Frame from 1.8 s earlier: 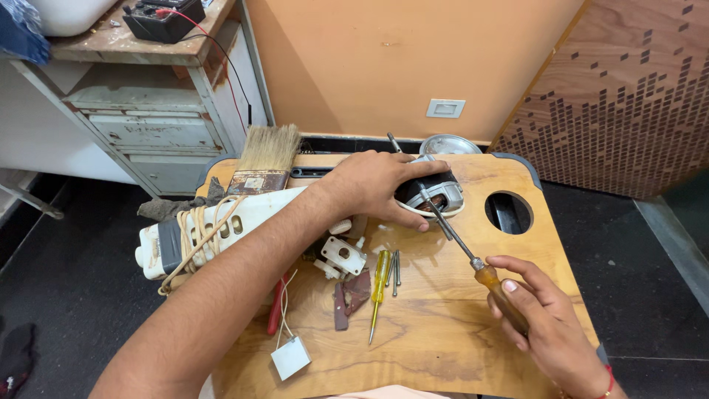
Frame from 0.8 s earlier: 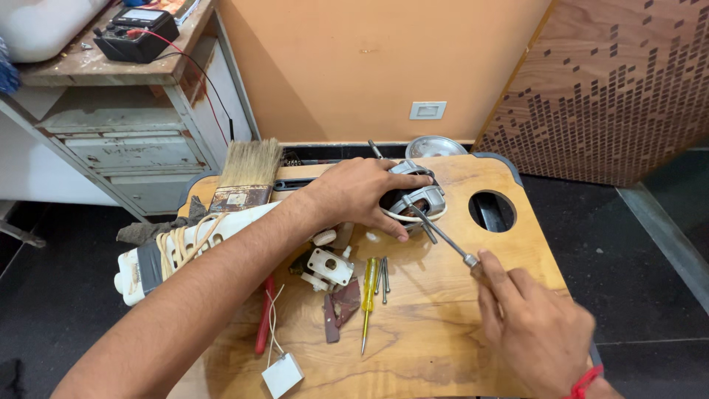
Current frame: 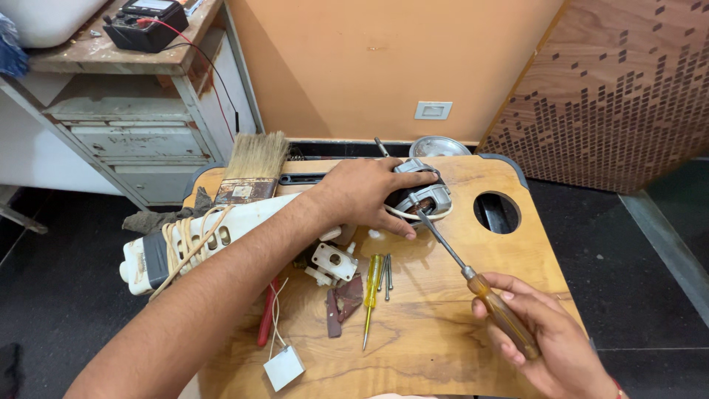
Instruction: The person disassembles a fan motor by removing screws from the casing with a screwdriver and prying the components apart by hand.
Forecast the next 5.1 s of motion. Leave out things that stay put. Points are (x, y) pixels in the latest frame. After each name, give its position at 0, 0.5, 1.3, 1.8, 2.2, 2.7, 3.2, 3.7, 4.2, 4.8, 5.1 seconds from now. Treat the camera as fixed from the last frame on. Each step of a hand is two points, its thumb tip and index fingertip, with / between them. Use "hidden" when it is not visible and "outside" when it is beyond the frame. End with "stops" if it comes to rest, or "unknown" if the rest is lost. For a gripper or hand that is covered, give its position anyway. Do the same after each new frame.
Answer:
large screwdriver with amber handle: (471, 275) (470, 271) (476, 266) (489, 280) (491, 285) (472, 296) (469, 295) (477, 292) (468, 266) (470, 179) (417, 161)
metal fan motor: (419, 191) (418, 190) (421, 192) (412, 193) (412, 193) (412, 193) (412, 193) (412, 193) (412, 193) (412, 193) (374, 179)
white fan stand with wrapped cord: (236, 232) (236, 232) (236, 232) (236, 232) (236, 232) (236, 232) (236, 232) (236, 232) (241, 228) (231, 229) (218, 272)
left hand: (409, 243)/(433, 176) (409, 243)/(433, 176) (412, 244)/(439, 178) (470, 282)/(494, 256) (471, 287)/(483, 269) (462, 307)/(469, 281) (450, 295)/(480, 280) (476, 284)/(509, 281) (344, 241)/(323, 179) (335, 236)/(304, 197) (319, 237)/(280, 201)
right hand: (511, 295)/(481, 281) (508, 293)/(480, 272) (478, 287)/(483, 261) (488, 290)/(510, 273) (508, 315)/(523, 287) (506, 316)/(464, 313) (472, 328)/(495, 305) (515, 308)/(496, 293) (487, 307)/(508, 290) (485, 213)/(460, 214) (431, 193)/(421, 193)

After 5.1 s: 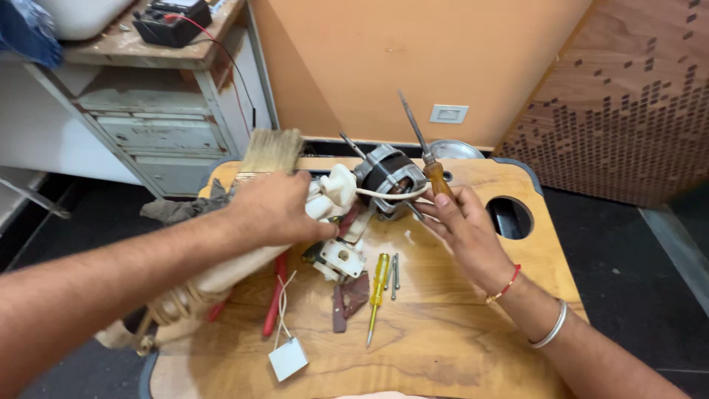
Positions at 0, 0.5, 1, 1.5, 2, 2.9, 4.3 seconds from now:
large screwdriver with amber handle: (431, 164) (475, 218) (467, 234) (458, 235) (469, 234) (464, 227) (460, 235)
metal fan motor: (390, 178) (381, 185) (375, 190) (376, 189) (377, 186) (376, 183) (369, 185)
white fan stand with wrapped cord: (236, 263) (252, 284) (261, 291) stops
left hand: (332, 234)/(295, 199) (352, 217)/(316, 173) (382, 225)/(390, 170) (382, 224)/(390, 173) (393, 212)/(392, 169) (394, 210)/(393, 167) (393, 212)/(392, 199)
right hand: (444, 197)/(434, 196) (507, 244)/(504, 226) (502, 251)/(495, 237) (501, 243)/(482, 247) (504, 239)/(496, 239) (492, 243)/(488, 233) (521, 249)/(499, 244)

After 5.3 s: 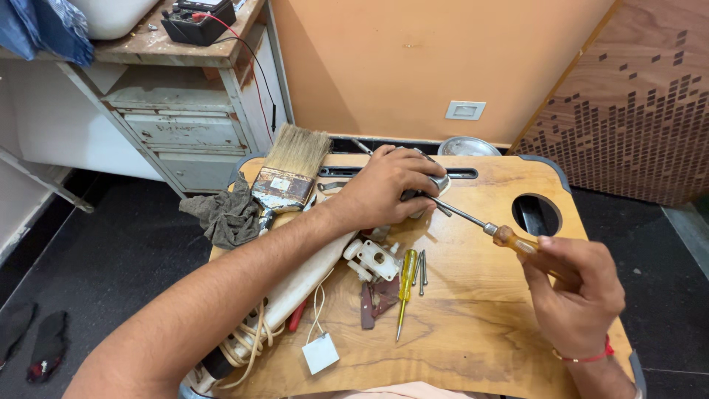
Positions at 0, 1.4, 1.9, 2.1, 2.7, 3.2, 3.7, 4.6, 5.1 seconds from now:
left hand: (429, 209)/(432, 198) (426, 209)/(430, 197) (427, 211)/(431, 179) (427, 211)/(429, 177) (428, 209)/(429, 178) (426, 211)/(430, 177) (408, 219)/(429, 178) (409, 215)/(374, 172) (412, 214)/(381, 178)
right hand: (523, 259)/(545, 240) (574, 257)/(568, 232) (563, 247)/(550, 235) (553, 254)/(566, 233) (561, 260)/(577, 238) (558, 249)/(551, 233) (523, 262)/(534, 241) (487, 242)/(487, 228) (422, 199)/(427, 193)

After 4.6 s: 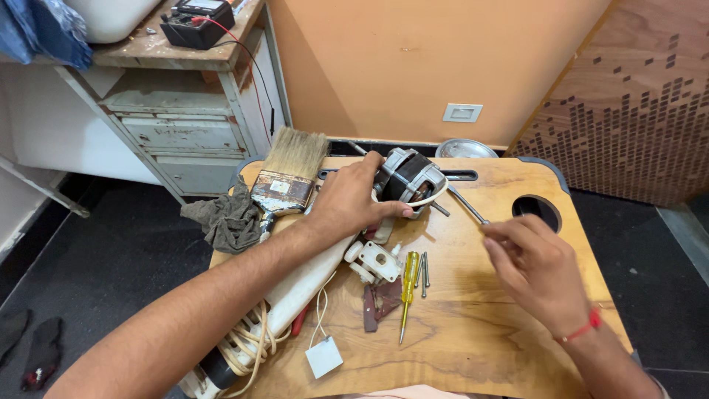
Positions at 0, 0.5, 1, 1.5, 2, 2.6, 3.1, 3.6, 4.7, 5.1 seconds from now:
large screwdriver with amber handle: (492, 229) (491, 231) (491, 231) (491, 231) (491, 231) (491, 231) (491, 231) (491, 231) (493, 228) (527, 261)
left hand: (410, 216)/(375, 173) (413, 215)/(382, 179) (413, 212)/(381, 168) (410, 213)/(382, 170) (410, 213)/(380, 160) (410, 213)/(380, 161) (410, 214)/(381, 168) (409, 214)/(380, 163) (405, 221)/(380, 159) (294, 201)/(264, 173)
right hand: (488, 242)/(488, 228) (423, 200)/(428, 194) (424, 230)/(420, 212) (429, 229)/(416, 209) (438, 235)/(424, 195) (438, 239)/(424, 215) (436, 246)/(419, 226) (419, 197)/(427, 193) (491, 240)/(498, 218) (516, 271)/(536, 246)

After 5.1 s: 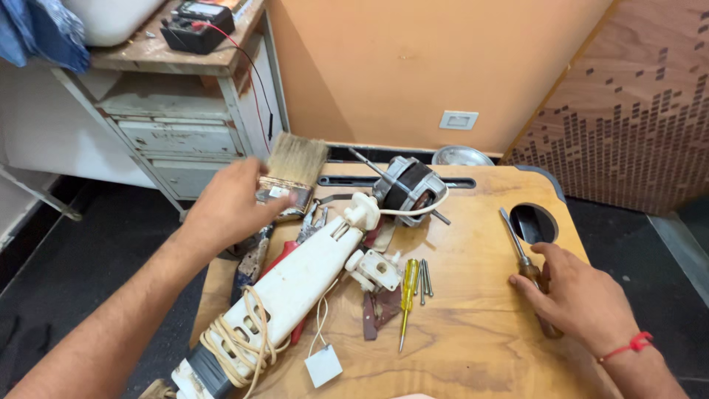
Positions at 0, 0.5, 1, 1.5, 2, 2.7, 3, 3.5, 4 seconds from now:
white fan stand with wrapped cord: (290, 289) (290, 289) (290, 289) (290, 289) (290, 289) (295, 284) (300, 283) (302, 273) (296, 259)
bunch of long screws: (424, 280) (426, 280) (428, 284) (440, 273) (441, 270) (494, 230) (502, 212) (463, 182) (462, 176)
left hand: (296, 203)/(266, 174) (287, 220)/(253, 177) (290, 219)/(261, 181) (289, 218)/(265, 180) (289, 215)/(262, 168) (388, 232)/(355, 189) (374, 226)/(366, 192) (382, 217)/(380, 177) (377, 212)/(375, 171)
right hand: (516, 274)/(535, 250) (448, 286)/(422, 267) (455, 284)/(428, 272) (455, 282)/(456, 267) (457, 282)/(459, 268) (500, 243)/(508, 228) (507, 221)/(513, 211) (475, 192)/(481, 185) (471, 186)/(479, 179)

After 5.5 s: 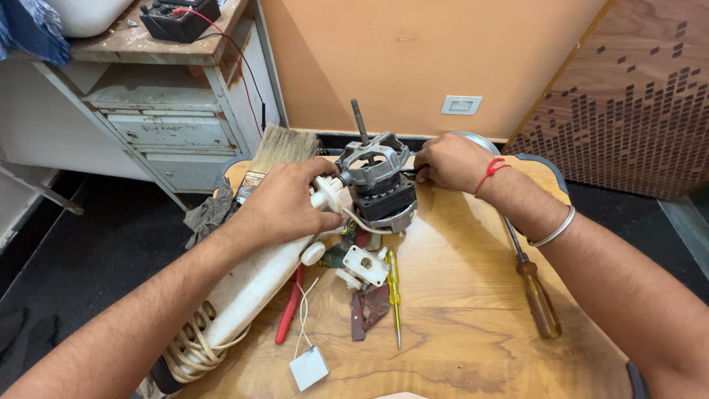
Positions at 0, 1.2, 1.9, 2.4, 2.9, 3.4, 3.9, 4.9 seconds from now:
metal fan motor: (379, 184) (401, 160) (420, 150) (421, 156) (423, 163) (421, 177) (423, 171) (424, 177)
white fan stand with wrapped cord: (255, 275) (251, 249) (260, 233) (266, 233) (270, 233) (279, 239) (279, 239) (289, 251)
left hand: (338, 221)/(336, 176) (348, 199)/(344, 146) (355, 182)/(349, 125) (358, 185)/(357, 131) (354, 190)/(363, 139) (359, 200)/(363, 159) (361, 204)/(368, 159) (377, 214)/(367, 161)
right hand: (423, 177)/(421, 171) (386, 212)/(390, 140) (399, 206)/(415, 131) (403, 212)/(413, 142) (416, 210)/(412, 149) (413, 217)/(427, 150) (423, 193)/(436, 134) (425, 182)/(419, 150)

